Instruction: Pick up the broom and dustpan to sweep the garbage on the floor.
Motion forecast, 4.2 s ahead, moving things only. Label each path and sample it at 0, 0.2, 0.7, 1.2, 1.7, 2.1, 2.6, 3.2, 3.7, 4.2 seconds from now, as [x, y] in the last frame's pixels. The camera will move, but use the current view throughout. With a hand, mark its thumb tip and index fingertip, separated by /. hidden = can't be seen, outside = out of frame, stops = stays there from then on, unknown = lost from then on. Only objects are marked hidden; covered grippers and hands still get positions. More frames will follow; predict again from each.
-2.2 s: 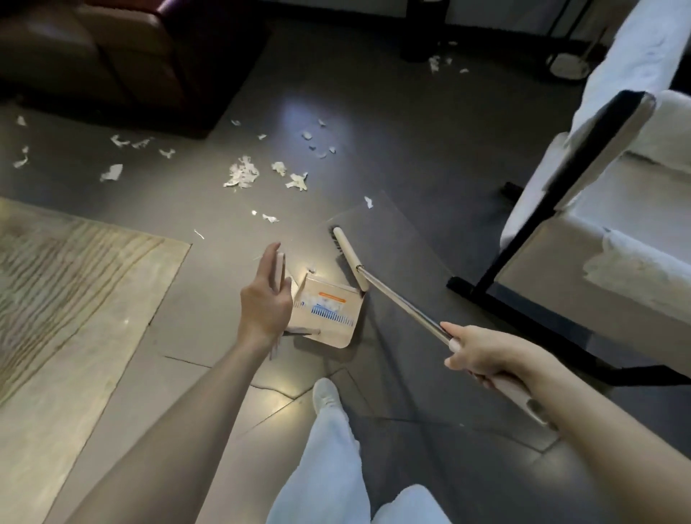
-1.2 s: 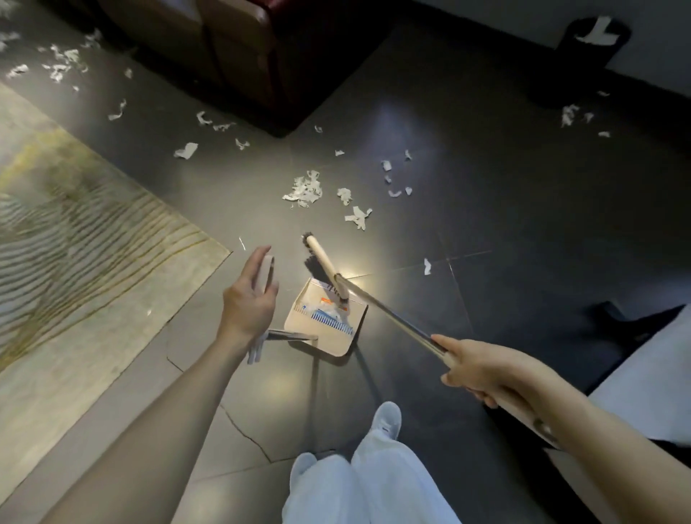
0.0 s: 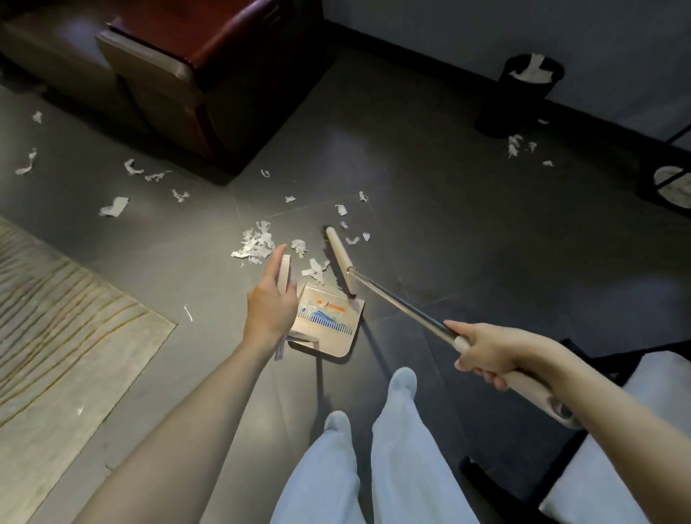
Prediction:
long-handled broom: [402, 305] [410, 237] [395, 169] [390, 190] [376, 219] [397, 208] [340, 235] [281, 208] [281, 241] [299, 264]
beige long-handled dustpan: [326, 321] [325, 293] [347, 225] [350, 226] [337, 239] [312, 268] [298, 287] [264, 309] [251, 316] [250, 312]
pile of white paper scraps: [255, 243] [255, 243] [255, 243] [255, 243] [255, 243] [255, 243] [255, 243] [255, 243] [234, 234] [230, 302]
left hand: [292, 279]/[286, 243] [286, 253]/[278, 217] [293, 223]/[276, 198] [299, 215]/[281, 188] [296, 223]/[276, 195] [271, 263]/[248, 235] [245, 295]/[217, 268] [202, 337]/[173, 310] [195, 337]/[173, 314] [188, 303]/[166, 276]
right hand: [458, 363]/[442, 318] [458, 280]/[445, 249] [444, 189]/[422, 183] [440, 202]/[420, 198] [418, 237]/[409, 236] [450, 223]/[430, 215] [379, 247]/[375, 249] [323, 214]/[315, 213] [332, 246]/[318, 246] [371, 256]/[338, 256]

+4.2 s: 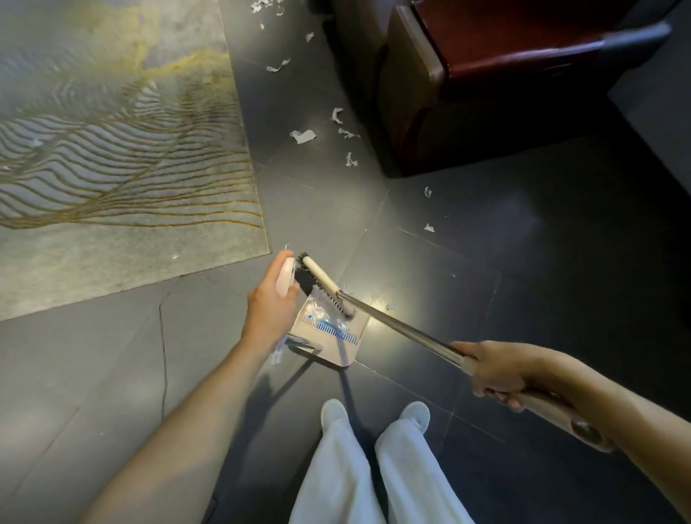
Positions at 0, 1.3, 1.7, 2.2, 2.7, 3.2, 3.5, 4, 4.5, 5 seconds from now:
long-handled broom: [399, 326] [351, 311] [320, 216] [301, 235] [356, 215] [511, 170] [526, 146] [494, 174] [529, 224] [475, 229]
beige long-handled dustpan: [329, 333] [298, 324] [267, 269] [242, 236] [273, 198] [418, 163] [455, 142] [456, 139] [448, 165] [443, 177]
pile of white paper scraps: [322, 311] [299, 312] [284, 286] [262, 277] [295, 238] [384, 235] [398, 230] [398, 224] [409, 240] [405, 248]
left hand: [294, 284]/[296, 253] [260, 283]/[257, 252] [213, 245]/[200, 219] [190, 208]/[180, 180] [252, 168]/[256, 138] [394, 132]/[407, 108] [433, 108]/[448, 84] [440, 104]/[458, 81] [442, 130]/[465, 109] [443, 140]/[463, 119]
right hand: [471, 385]/[438, 350] [409, 345]/[387, 327] [367, 238]/[353, 232] [347, 255]/[330, 246] [413, 261]/[391, 238] [551, 207]/[539, 188] [548, 172]/[546, 169] [536, 209]/[514, 194] [559, 275]/[555, 252] [493, 268]/[488, 253]

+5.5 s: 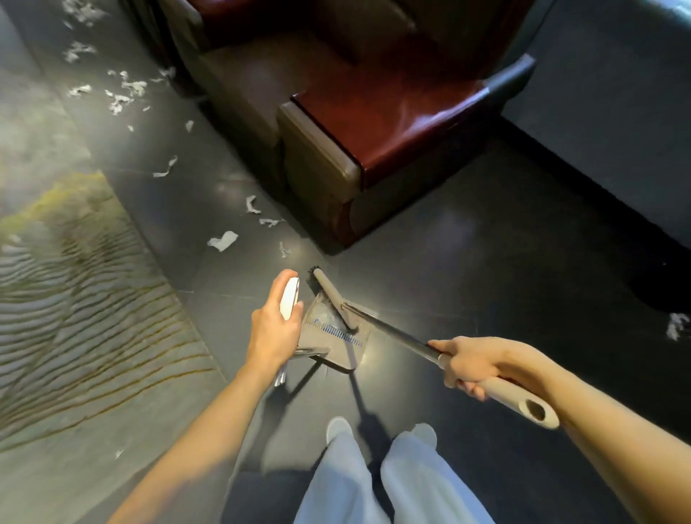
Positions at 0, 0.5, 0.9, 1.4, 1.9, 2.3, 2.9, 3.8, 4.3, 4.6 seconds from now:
long-handled broom: [394, 333] [301, 190] [257, 142] [259, 165] [177, 142] [183, 189] [104, 78] [96, 72] [88, 90] [107, 101]
beige long-handled dustpan: [333, 335] [244, 250] [226, 192] [210, 182] [140, 199] [109, 191] [68, 120] [14, 65] outside [22, 111]
pile of white paper scraps: [326, 317] [235, 239] [219, 184] [196, 175] [132, 191] [105, 181] [59, 113] [12, 59] outside [18, 104]
left hand: [297, 303]/[298, 276] [207, 233]/[198, 206] [182, 188]/[165, 173] [170, 165]/[152, 149] [107, 189]/[87, 170] [80, 167]/[65, 148] [26, 112]/[12, 95] outside outside [3, 105]/outside
right hand: [445, 382]/[422, 350] [347, 208]/[327, 190] [292, 151]/[291, 150] [303, 156]/[288, 162] [221, 142]/[216, 147] [215, 189]/[213, 191] [143, 75]/[138, 83] [123, 74]/[125, 77] [110, 94]/[119, 97] [129, 105]/[138, 108]

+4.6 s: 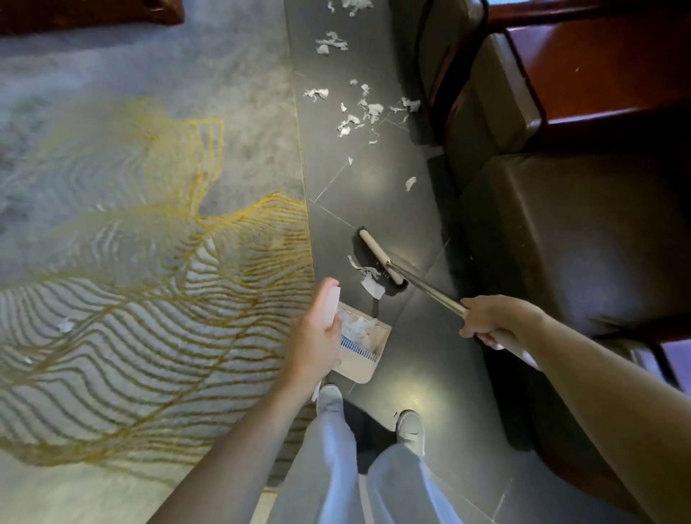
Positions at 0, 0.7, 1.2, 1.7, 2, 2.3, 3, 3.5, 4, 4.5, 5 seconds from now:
long-handled broom: [428, 288] [479, 319] [471, 158] [464, 103] [457, 97] [450, 40] outside outside outside outside outside
beige long-handled dustpan: [360, 346] [394, 323] [407, 177] [417, 110] [426, 83] [413, 57] [380, 6] outside outside outside outside
pile of white paper scraps: [357, 328] [389, 307] [405, 164] [417, 101] [423, 73] [411, 46] outside outside outside outside outside
left hand: [336, 314]/[340, 283] [350, 288]/[344, 256] [377, 148]/[376, 118] [382, 73]/[385, 48] [395, 53]/[396, 28] [372, 32]/[375, 7] outside outside outside outside outside
right hand: [466, 333]/[461, 314] [561, 370]/[522, 339] [511, 197]/[498, 184] [494, 127]/[484, 120] [503, 106]/[480, 107] [497, 49]/[472, 45] outside outside/[432, 4] outside outside/[448, 7] outside

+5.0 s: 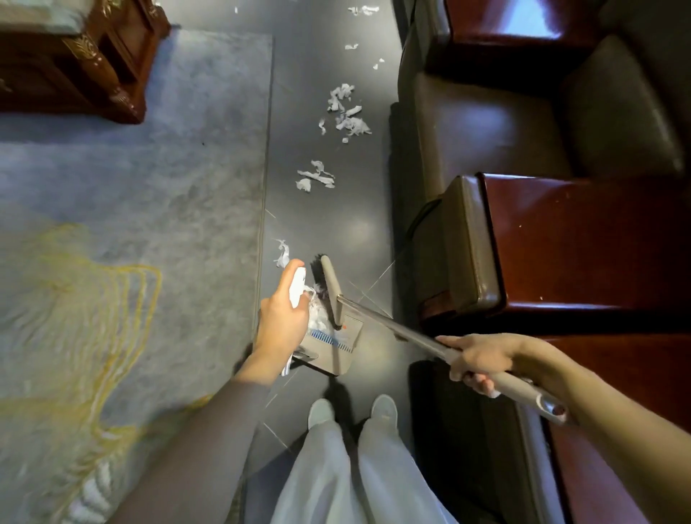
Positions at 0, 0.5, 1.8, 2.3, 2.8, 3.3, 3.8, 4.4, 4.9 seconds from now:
long-handled broom: [395, 327] [321, 253] [349, 85] [334, 88] [367, 10] outside outside outside outside
beige long-handled dustpan: [329, 339] [272, 323] [300, 119] [291, 73] [318, 17] outside outside outside outside
pile of white paper scraps: [321, 317] [269, 302] [299, 110] [287, 63] [317, 9] outside outside outside outside
left hand: [299, 295]/[303, 264] [230, 293]/[222, 261] [265, 86]/[256, 72] [267, 38]/[264, 21] outside outside outside outside outside
right hand: [457, 376]/[434, 336] [365, 283]/[354, 264] [388, 102]/[370, 95] [371, 94]/[355, 97] [399, 18]/[387, 20] outside outside/[396, 3] outside [395, 5]/[384, 11]

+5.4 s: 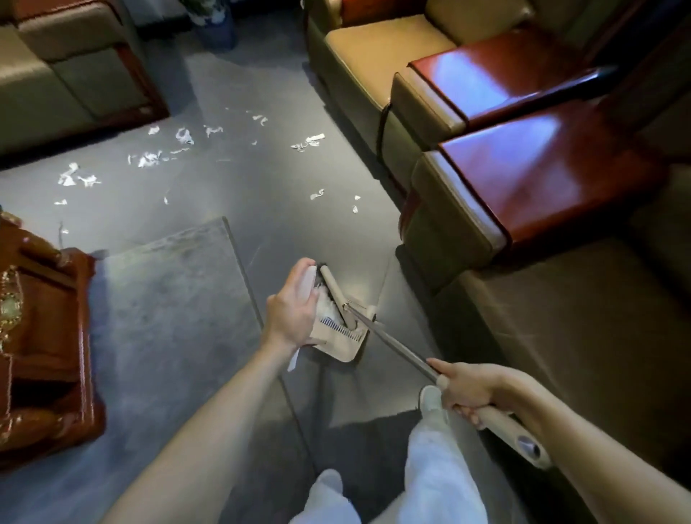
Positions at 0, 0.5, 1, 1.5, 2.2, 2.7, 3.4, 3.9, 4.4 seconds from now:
long-handled broom: [393, 342] outside outside hidden hidden hidden hidden hidden hidden
beige long-handled dustpan: [339, 327] [375, 508] outside hidden hidden hidden hidden hidden hidden
pile of white paper scraps: [329, 308] [377, 475] outside hidden hidden hidden hidden hidden hidden
left hand: [317, 290]/[317, 265] [364, 449]/[383, 423] unknown
right hand: [447, 402]/[424, 355] outside unknown

